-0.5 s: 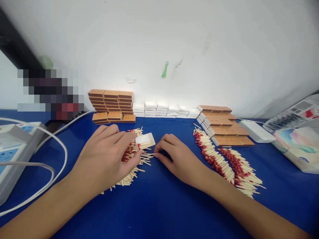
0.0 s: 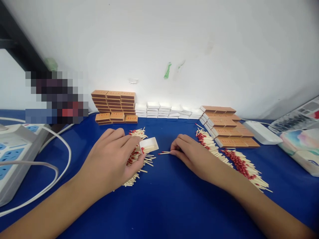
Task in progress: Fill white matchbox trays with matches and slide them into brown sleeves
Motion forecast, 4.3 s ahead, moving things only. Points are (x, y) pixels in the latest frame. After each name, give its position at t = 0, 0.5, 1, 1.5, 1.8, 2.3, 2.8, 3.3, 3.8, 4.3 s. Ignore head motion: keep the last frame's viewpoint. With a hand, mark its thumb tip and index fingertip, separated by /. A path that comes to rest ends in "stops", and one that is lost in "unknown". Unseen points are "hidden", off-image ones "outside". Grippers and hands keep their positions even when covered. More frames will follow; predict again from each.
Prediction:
white matchbox tray: (149, 145) (151, 147) (150, 147) (151, 149) (158, 158) (149, 143) (147, 142) (147, 143) (149, 145) (149, 146)
small bunch of red-tipped matches: (165, 153) (166, 152) (164, 153) (168, 149) (158, 158) hidden hidden hidden hidden hidden
small bunch of red-tipped matches: hidden hidden hidden hidden hidden hidden (149, 157) (164, 154) (161, 156) (164, 154)
left hand: (142, 150)/(140, 144) (143, 152)/(142, 147) (142, 151)/(143, 146) (142, 153)/(143, 148) (150, 160)/(150, 157) (142, 149)/(141, 142) (142, 147)/(139, 138) (143, 150)/(139, 142) (142, 150)/(141, 144) (142, 151)/(141, 145)
right hand: (172, 149)/(173, 154) (174, 148)/(175, 153) (169, 149)/(170, 152) (173, 146)/(173, 151) (165, 153)/(164, 158) (157, 158)/(154, 156) (152, 157)/(154, 159) (172, 150)/(173, 154) (167, 155)/(169, 158) (171, 152)/(172, 157)

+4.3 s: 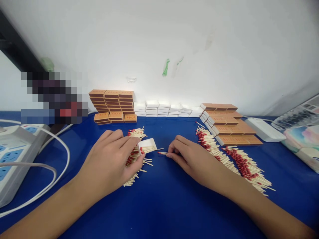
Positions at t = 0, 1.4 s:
left hand: (140, 150)/(140, 145) (141, 146)/(141, 136)
right hand: (171, 151)/(171, 156) (165, 149)/(164, 151)

